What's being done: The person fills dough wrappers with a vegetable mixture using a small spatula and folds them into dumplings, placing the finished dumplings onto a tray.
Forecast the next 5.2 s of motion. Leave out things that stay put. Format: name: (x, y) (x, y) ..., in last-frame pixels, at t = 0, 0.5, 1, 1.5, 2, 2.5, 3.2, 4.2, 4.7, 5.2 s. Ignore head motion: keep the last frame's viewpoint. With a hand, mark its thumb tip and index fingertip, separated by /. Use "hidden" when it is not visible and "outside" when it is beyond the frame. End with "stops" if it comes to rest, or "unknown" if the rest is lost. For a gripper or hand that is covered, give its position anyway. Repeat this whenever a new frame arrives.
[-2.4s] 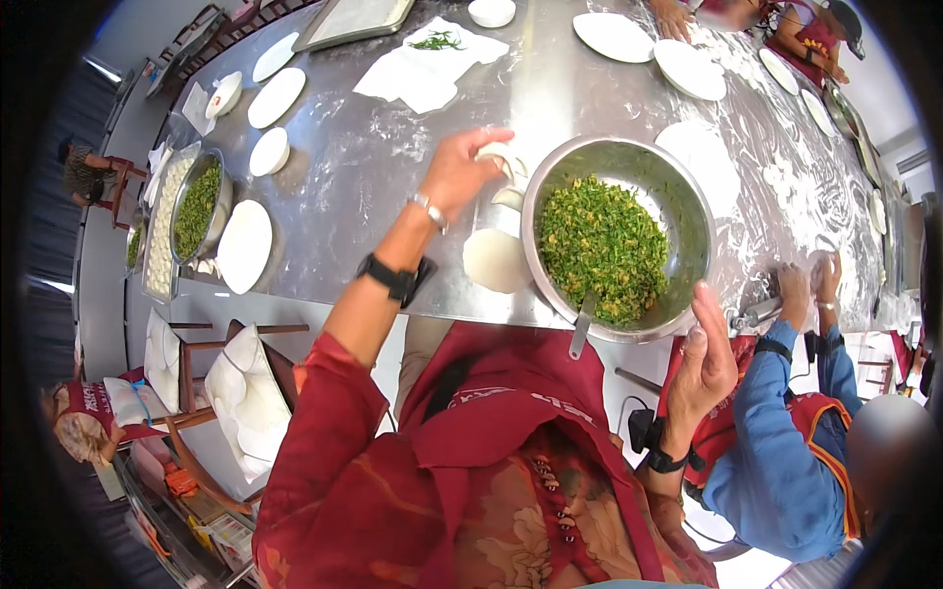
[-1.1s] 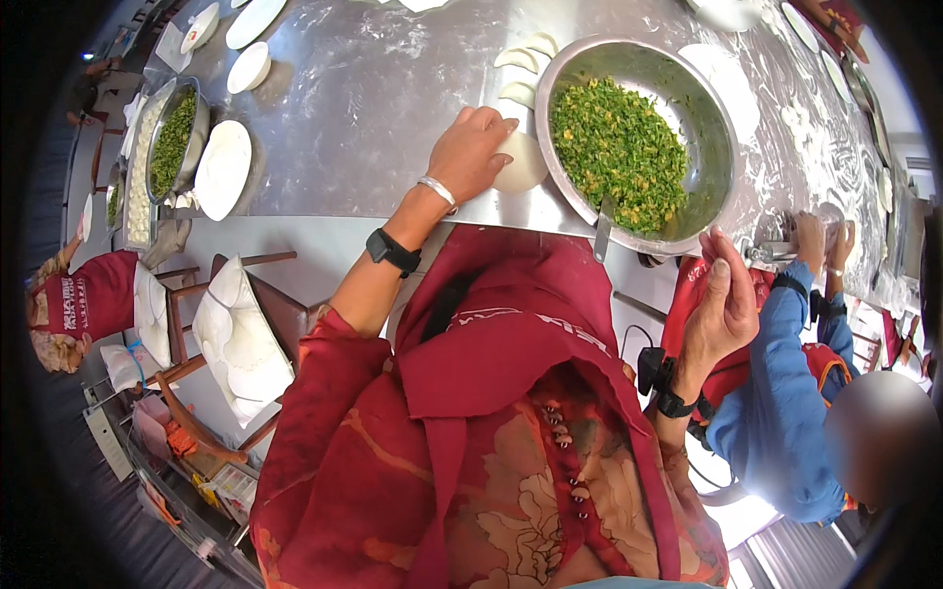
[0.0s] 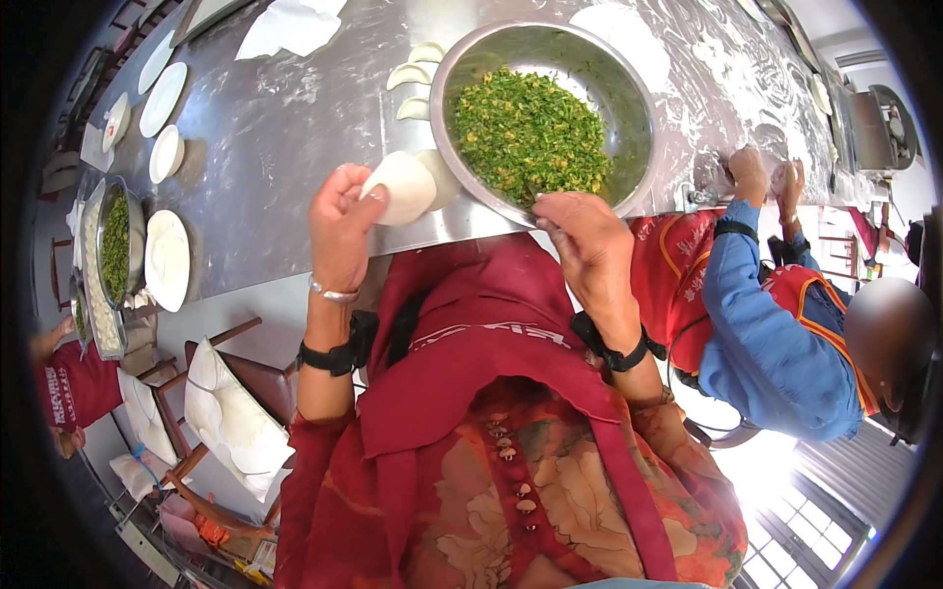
small metal spatula: (539, 206) (594, 136) (568, 130) (562, 132) (557, 124) (515, 130) (514, 146) (557, 167) (603, 126) (561, 128)
round dough wrapper / dumpling: (398, 188) (440, 189) (458, 190) (447, 178) (433, 152) (485, 119) (483, 149) (490, 173) (461, 170) (440, 163)
left hand: (380, 188)/(381, 181) (411, 189)/(428, 159) (430, 184)/(447, 159) (418, 173)/(440, 150) (409, 149)/(427, 126) (449, 98)/(484, 78) (440, 124)/(482, 110) (445, 138)/(497, 131) (407, 143)/(464, 132) (393, 146)/(434, 133)
right hand: (550, 225)/(543, 209) (619, 138)/(617, 132) (586, 121)/(578, 121) (589, 125)/(577, 123) (596, 123)/(580, 121) (547, 166)/(545, 151) (560, 190)/(557, 176) (614, 148)/(598, 142) (644, 122)/(634, 115) (582, 120)/(572, 114)

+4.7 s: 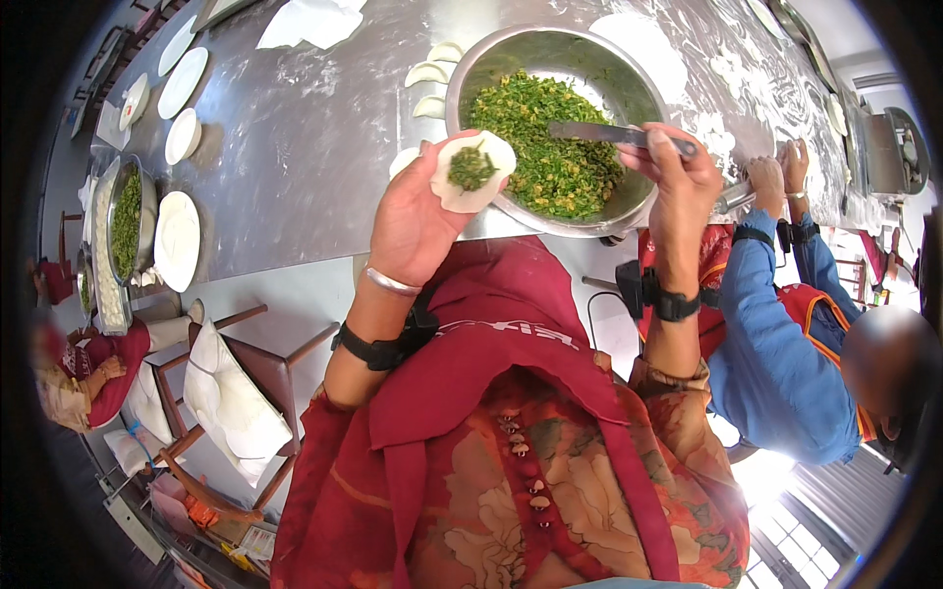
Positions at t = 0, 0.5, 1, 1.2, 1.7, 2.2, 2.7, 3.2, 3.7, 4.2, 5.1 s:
small metal spatula: (616, 135) (575, 135) (569, 132) (572, 126) (507, 153) (555, 166) (558, 166) (590, 168) (552, 231) stops
round dough wrapper / dumpling: (473, 171) (452, 163) (447, 156) (466, 148) (479, 139) (496, 177) (499, 184) (493, 177) (512, 169) (526, 186) (534, 149)
left hand: (422, 141)/(478, 134) (408, 143)/(449, 133) (404, 135)/(443, 123) (426, 124)/(464, 113) (438, 109)/(479, 96) (461, 145)/(507, 142) (465, 150)/(511, 149) (461, 144)/(505, 143) (487, 151)/(515, 137) (505, 169)/(539, 152) (520, 157)/(524, 123)
right hand: (658, 134)/(648, 127) (597, 129)/(587, 123) (611, 133)/(596, 128) (627, 127)/(608, 120) (557, 194)/(546, 179) (611, 149)/(595, 143) (613, 150)/(598, 144) (646, 157)/(631, 148) (549, 250)/(552, 214) (545, 211)/(546, 199) (571, 167)/(587, 134)

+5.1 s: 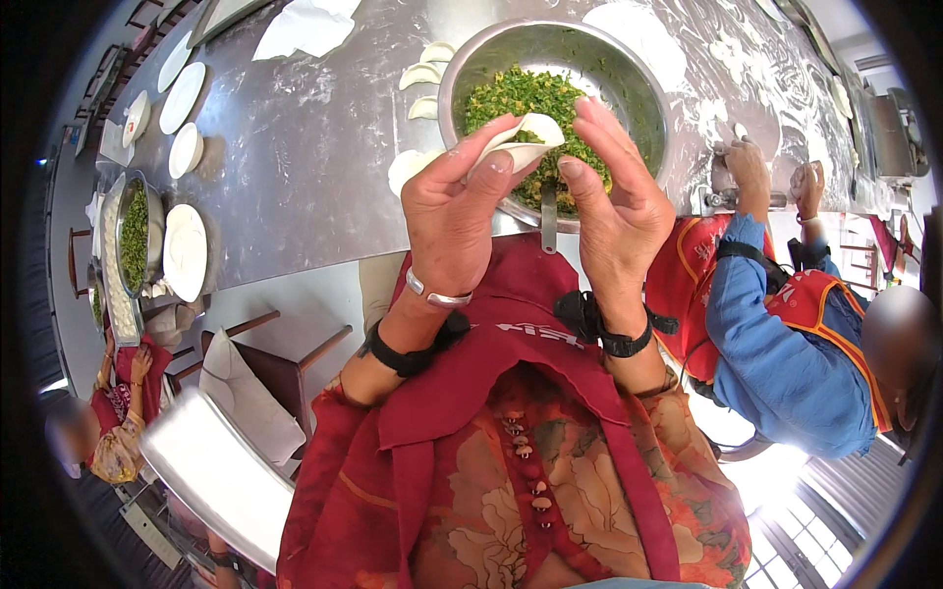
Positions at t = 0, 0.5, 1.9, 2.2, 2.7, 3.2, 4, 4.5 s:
round dough wrapper / dumpling: (523, 144) (529, 153) (540, 180) (534, 188) (525, 197) (500, 175) (494, 200) (482, 204)
left hand: (507, 154)/(512, 119) (512, 161)/(515, 124) (531, 190)/(538, 153) (528, 192)/(530, 150) (516, 205)/(534, 162) (511, 199)/(511, 151) (503, 212)/(503, 153) (502, 215)/(510, 171)
right hand: (563, 160)/(577, 126) (540, 169)/(553, 142) (552, 192)/(562, 157) (542, 195)/(545, 163) (545, 203)/(540, 177) (520, 187)/(526, 168) (499, 212)/(496, 160) (493, 215)/(489, 187)

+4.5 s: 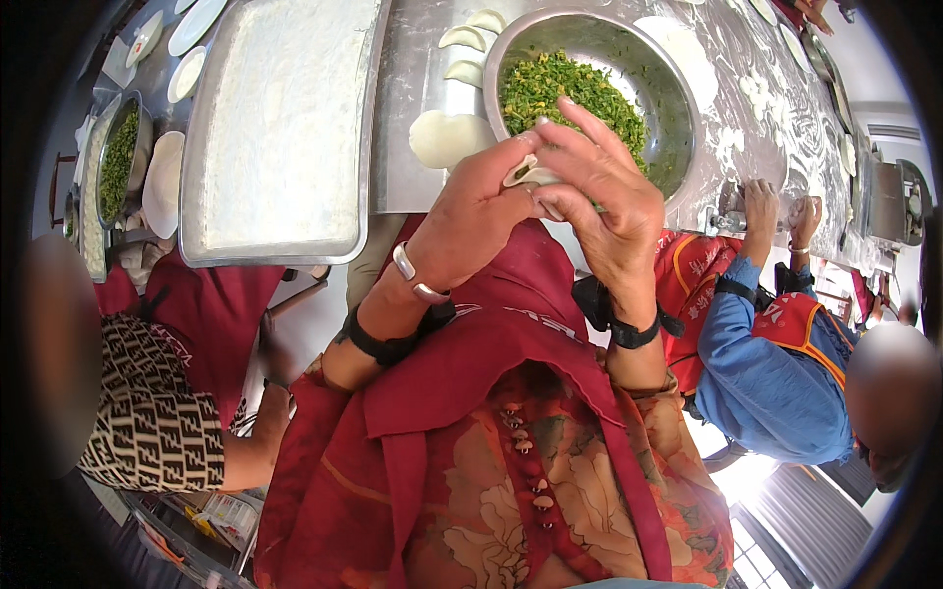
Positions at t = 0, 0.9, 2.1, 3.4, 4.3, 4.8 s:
round dough wrapper / dumpling: (530, 175) (545, 195) (520, 165) (477, 164) (519, 224) (515, 241)
left hand: (549, 191)/(562, 150) (541, 199)/(550, 134) (525, 167)/(548, 129) (451, 162)/(486, 101) (455, 173)/(535, 168) (455, 184)/(535, 180)
right hand: (539, 189)/(544, 160) (534, 190)/(535, 154) (525, 170)/(519, 133) (496, 150)/(500, 124) (515, 231)/(512, 204) (501, 250)/(497, 219)

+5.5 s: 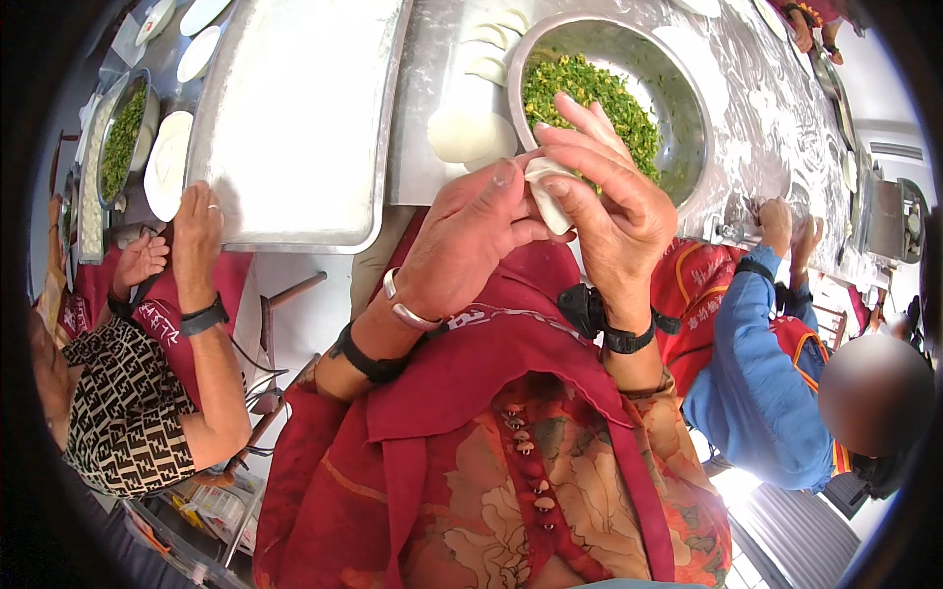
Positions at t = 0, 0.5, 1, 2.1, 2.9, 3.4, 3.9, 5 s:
round dough wrapper / dumpling: (550, 191) (546, 218) (543, 221) (534, 219) (517, 216) (470, 199) (342, 219) (354, 229)
left hand: (498, 160)/(560, 154) (507, 170)/(561, 174) (501, 167)/(559, 173) (497, 181)/(554, 168) (460, 168)/(536, 163) (459, 193)/(483, 159) (340, 225)/(354, 197) (337, 225)/(352, 194)
right hand: (549, 174)/(548, 162) (544, 187)/(537, 178) (536, 196)/(526, 178) (530, 220)/(527, 175) (503, 236)/(521, 171) (718, 231)/(727, 183) (704, 209)/(704, 199) (659, 197)/(681, 192)

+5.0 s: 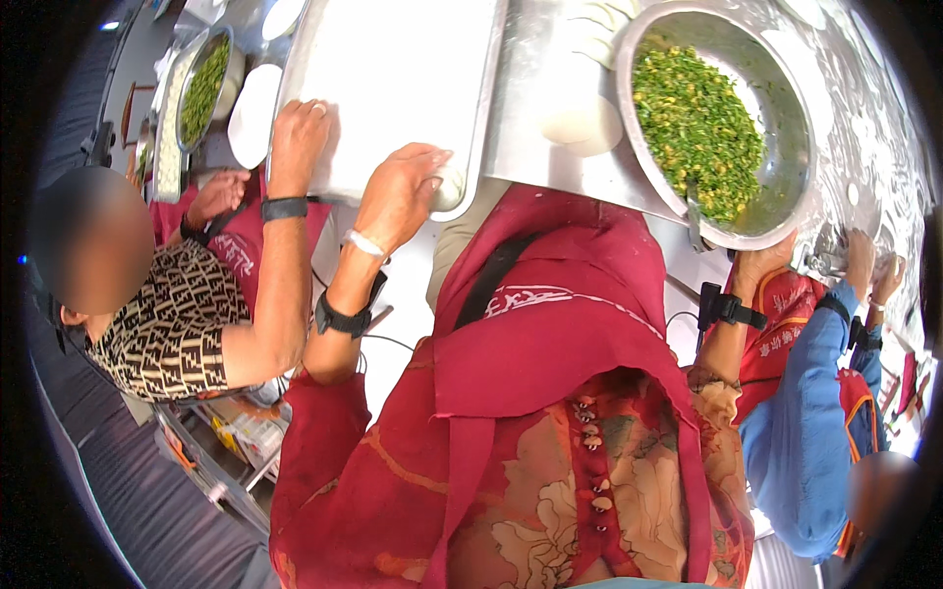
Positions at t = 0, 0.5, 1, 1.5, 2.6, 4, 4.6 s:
white crescent dumpling: (592, 50) (592, 50) (540, 53) (478, 62) (461, 170) hidden hidden
white crescent dumpling: (592, 18) (592, 18) (592, 18) (592, 18) (592, 18) (608, 23) (612, 24)
left hand: (430, 181)/(450, 152) (568, 67)/(579, 47) (597, 68)/(602, 59) (475, 82)/(487, 61) (447, 161)/(462, 141) (591, 31)/(594, 13) (595, 32)/(599, 22)

